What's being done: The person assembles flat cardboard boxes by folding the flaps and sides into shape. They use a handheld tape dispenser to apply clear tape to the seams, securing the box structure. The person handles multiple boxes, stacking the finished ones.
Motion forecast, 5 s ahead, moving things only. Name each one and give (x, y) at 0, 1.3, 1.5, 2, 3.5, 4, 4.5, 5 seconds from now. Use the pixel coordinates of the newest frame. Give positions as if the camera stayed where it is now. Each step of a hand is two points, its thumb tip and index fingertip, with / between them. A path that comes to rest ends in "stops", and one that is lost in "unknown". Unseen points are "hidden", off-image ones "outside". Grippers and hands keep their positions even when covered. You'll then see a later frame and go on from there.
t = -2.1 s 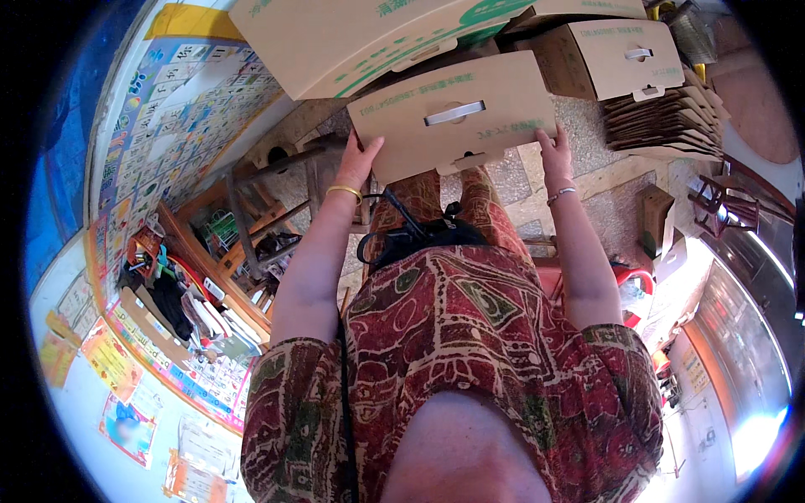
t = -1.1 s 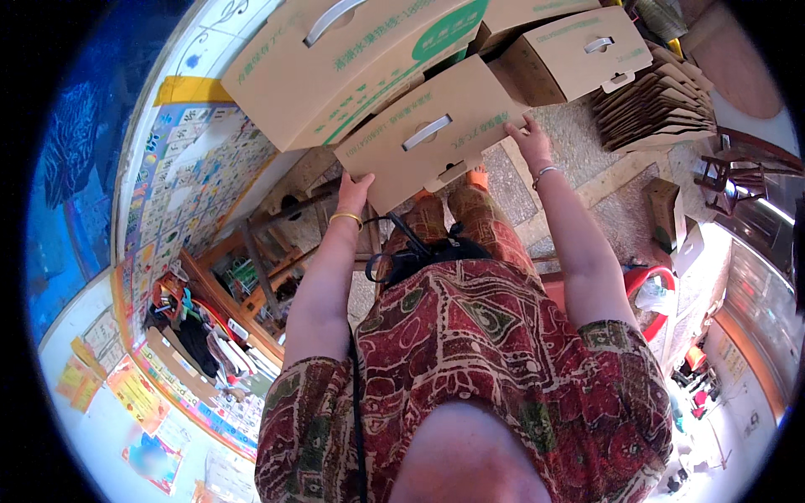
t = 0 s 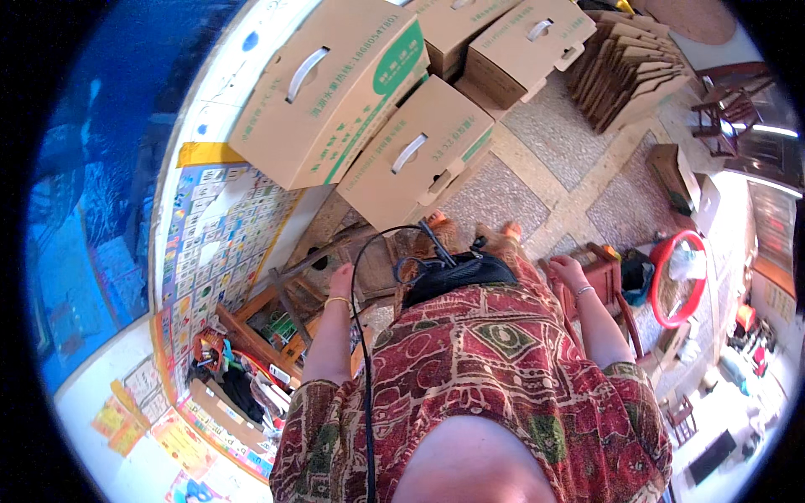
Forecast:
assembled cardboard box with white handle: (528, 48) (528, 48) (528, 48) (528, 48) (528, 48) (499, 145) (495, 152) (474, 161)
left hand: (351, 266)/(351, 265) (445, 230)/(438, 222) (446, 218)/(442, 214) (453, 195)/(450, 193) (493, 106)/(488, 98) (518, 111)/(517, 91) (546, 136)/(537, 121) (534, 153)/(527, 136)
right hand: (550, 263)/(550, 259) (587, 314)/(584, 312) (589, 313)/(587, 310) (577, 311)/(574, 308) (594, 318)/(590, 316) (579, 337)/(574, 335) (586, 338)/(582, 335) (587, 328)/(583, 326)

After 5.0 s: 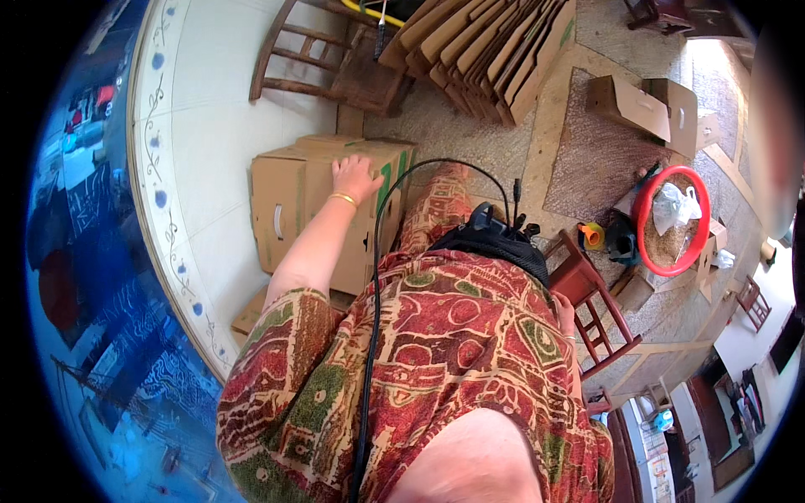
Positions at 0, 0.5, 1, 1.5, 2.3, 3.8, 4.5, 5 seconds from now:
assembled cardboard box with white handle: (346, 216) (343, 213) (337, 147) stops
foldable cardboard box blank with green print: (541, 63) (541, 63) (541, 63) (541, 63) (494, 123) (553, 141) (537, 170) (535, 161)
left hand: (379, 179)/(366, 165) (381, 170)/(369, 159) (387, 190)/(383, 181) (456, 282)/(455, 280) (509, 319)/(508, 319) (469, 282)/(468, 279) (434, 267)/(435, 265) (407, 252)/(405, 251)
right hand: (552, 296)/(551, 292) (554, 285)/(552, 281) (567, 234)/(567, 231) (554, 153)/(550, 143) (524, 106)/(506, 97) (582, 125)/(579, 117) (585, 133)/(584, 128) (614, 135)/(609, 125)

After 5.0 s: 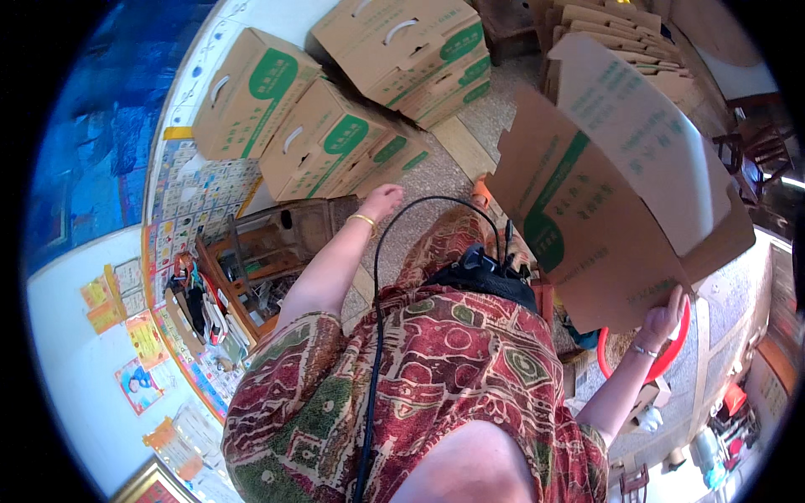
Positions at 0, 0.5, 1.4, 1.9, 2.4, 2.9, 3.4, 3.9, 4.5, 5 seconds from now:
foldable cardboard box blank with green print: (610, 207) (608, 175) (593, 173) (577, 161) (538, 159) (535, 176) (535, 168) (542, 170) (532, 185) (542, 175)
left hand: (402, 192)/(403, 191) (481, 114)/(474, 109) (460, 79)/(478, 78) (479, 71)/(495, 70) (488, 83)/(495, 85) (482, 97)/(491, 100) (463, 96)/(478, 98) (453, 131)/(464, 130) (421, 159)/(438, 158) (421, 145)/(431, 145)
right hand: (676, 292)/(678, 280) (691, 319)/(691, 295) (669, 311)/(670, 293) (596, 296)/(595, 293) (487, 317)/(489, 310) (503, 327)/(500, 328) (511, 334)/(505, 330) (507, 363)/(501, 359) (562, 327)/(570, 321) (604, 286)/(612, 283)

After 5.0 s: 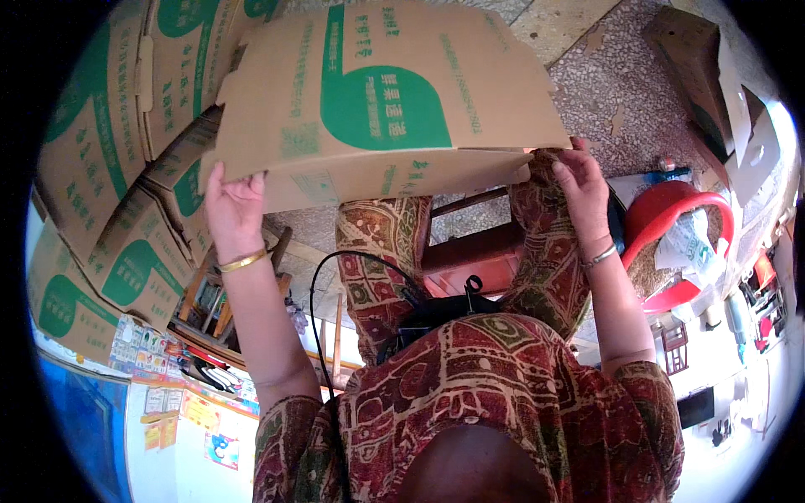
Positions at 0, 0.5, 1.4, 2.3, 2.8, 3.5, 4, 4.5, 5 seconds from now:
foldable cardboard box blank with green print: (384, 101) (379, 86) outside outside outside (525, 26) (537, 56) (479, 44) (484, 24)
left hand: (217, 164)/(228, 147) (182, 102)/(196, 86) (281, 16)/outside (244, 83)/(249, 57) (250, 74)/(256, 44) (224, 93)/(234, 63) (195, 148)/(198, 104) (244, 238)/(242, 176) (479, 314)/(502, 227)
right hand: (555, 167)/(563, 156) (577, 124)/(576, 105) (642, 28)/(633, 18) (605, 43)/(609, 22) (606, 64)/(609, 44) (576, 138)/(590, 108) (645, 127)/(618, 100) (581, 55)/(592, 38) (609, 61)/(587, 33)

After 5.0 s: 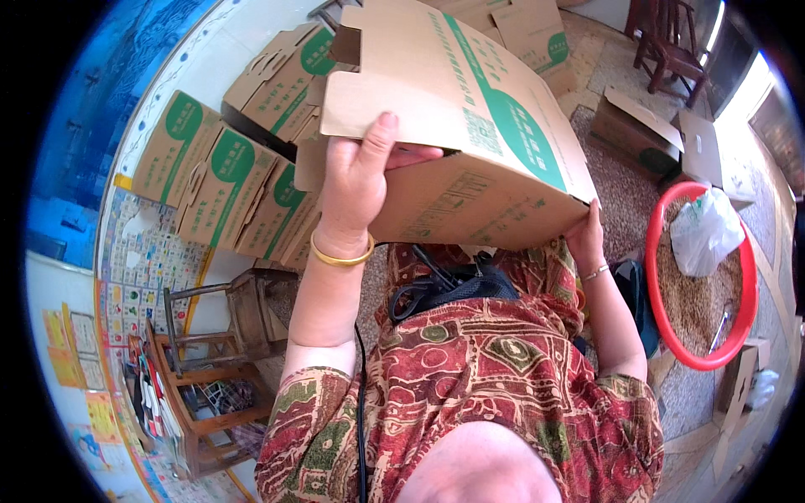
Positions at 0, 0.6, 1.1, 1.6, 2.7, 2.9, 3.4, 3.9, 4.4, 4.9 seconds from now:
foldable cardboard box blank with green print: (459, 132) (458, 117) (445, 86) (416, 99) (500, 176) (504, 177) (499, 176) (495, 178) (492, 179) (487, 178)
left hand: (385, 110)/(408, 104) (334, 141)/(355, 123) (288, 175)/(307, 149) (327, 166)/(345, 156) (428, 230)/(439, 199) (442, 191)/(411, 155) (446, 187)/(439, 194) (407, 151)/(406, 153) (404, 152)/(403, 153) (399, 151)/(400, 150)
right hand: (595, 199)/(576, 188) (601, 204)/(589, 186) (579, 203)/(572, 180) (531, 209)/(523, 219) (518, 187)/(524, 176) (523, 191)/(526, 178) (530, 191)/(536, 182) (513, 195)/(530, 195) (501, 192)/(514, 194) (498, 183)/(513, 185)

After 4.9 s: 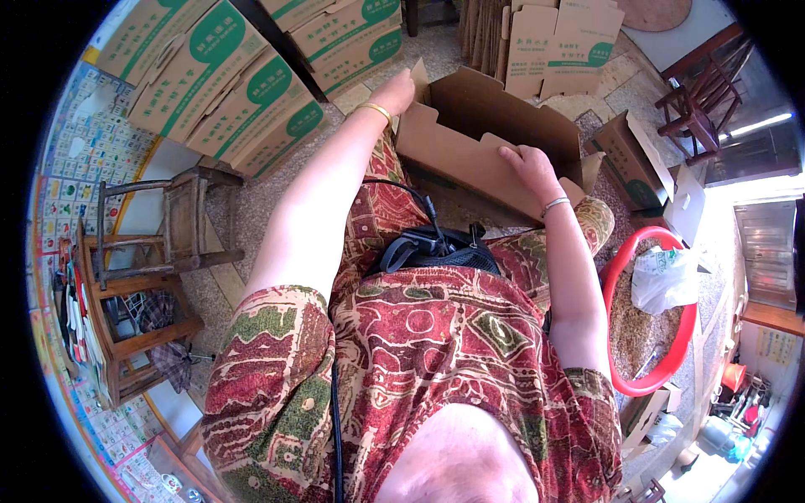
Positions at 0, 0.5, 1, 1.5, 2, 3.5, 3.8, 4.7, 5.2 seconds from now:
foldable cardboard box blank with green print: (491, 141) (495, 142) (495, 152) (507, 150) (501, 152) stops
left hand: (408, 79)/(408, 78) (409, 79)/(408, 80) (417, 88)/(411, 85) (444, 145)/(439, 124) (433, 144)/(435, 98) (419, 125)/(413, 113) (416, 123)/(408, 114) (440, 148)/(440, 109) (453, 156)/(451, 112)
right hand: (503, 151)/(514, 158) (505, 153)/(516, 159) (493, 183)/(507, 186) (486, 184)/(500, 188) (488, 183)/(503, 186) (510, 159)/(518, 161) (536, 131)/(543, 113) (493, 182)/(504, 161) (548, 176)/(558, 158)

